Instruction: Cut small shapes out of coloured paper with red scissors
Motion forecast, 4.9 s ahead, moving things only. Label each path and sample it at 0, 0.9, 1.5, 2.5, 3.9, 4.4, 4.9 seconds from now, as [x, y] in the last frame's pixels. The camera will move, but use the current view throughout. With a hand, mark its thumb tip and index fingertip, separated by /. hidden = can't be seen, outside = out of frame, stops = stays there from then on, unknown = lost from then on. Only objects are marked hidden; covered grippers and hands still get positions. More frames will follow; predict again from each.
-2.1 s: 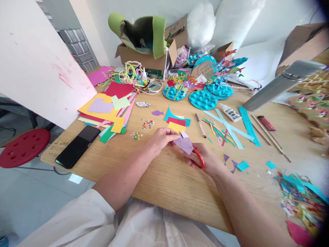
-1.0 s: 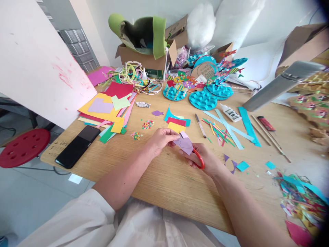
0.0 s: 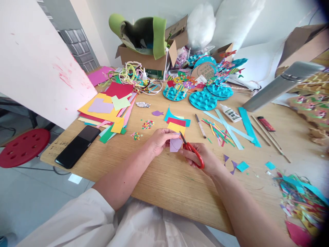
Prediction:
small lilac paper piece: [176, 143] [173, 144] [174, 141] [173, 137] [170, 132] stops
left hand: [181, 136]/[179, 136] [180, 138]/[179, 137] [180, 139]/[179, 136] [179, 137]/[179, 134] [178, 136]/[174, 130] stops
right hand: [176, 152]/[188, 158] [183, 143]/[182, 158] [183, 143]/[183, 156] [185, 140]/[182, 154] [176, 150]/[185, 161] stops

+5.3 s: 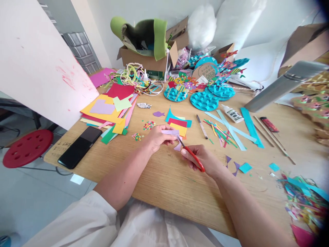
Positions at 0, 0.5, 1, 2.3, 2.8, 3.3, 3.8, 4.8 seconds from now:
left hand: [178, 138]/[175, 131] [175, 124]/[176, 129] [177, 127]/[176, 127] [180, 137]/[175, 127] stops
right hand: [177, 153]/[188, 162] [181, 146]/[186, 158] [182, 146]/[187, 158] [179, 148]/[186, 160] stops

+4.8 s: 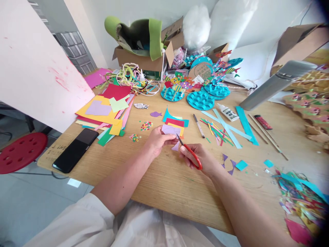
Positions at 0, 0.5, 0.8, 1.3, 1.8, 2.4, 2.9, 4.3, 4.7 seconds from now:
small lilac paper piece: [170, 130] [170, 130] [170, 131] [170, 131] [171, 131] [171, 132] [171, 134] [177, 144] [177, 144]
left hand: [177, 136]/[175, 131] [177, 136]/[175, 131] [177, 137]/[174, 130] [177, 137]/[174, 130] [177, 137]/[173, 129] [178, 137]/[174, 130] [177, 134]/[172, 128] [182, 138]/[180, 139] [181, 139]/[180, 140]

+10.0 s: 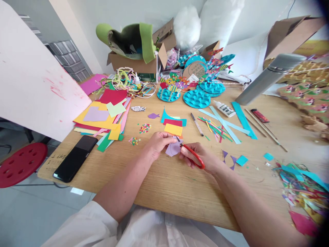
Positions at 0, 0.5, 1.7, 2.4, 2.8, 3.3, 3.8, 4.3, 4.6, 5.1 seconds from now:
small lilac paper piece: [173, 148] [173, 148] [169, 132] [169, 129] stops
left hand: [179, 141]/[178, 142] [179, 141]/[177, 142] [178, 137]/[175, 136] [175, 136]/[175, 136] [176, 138]/[177, 137] [176, 138]/[178, 137] stops

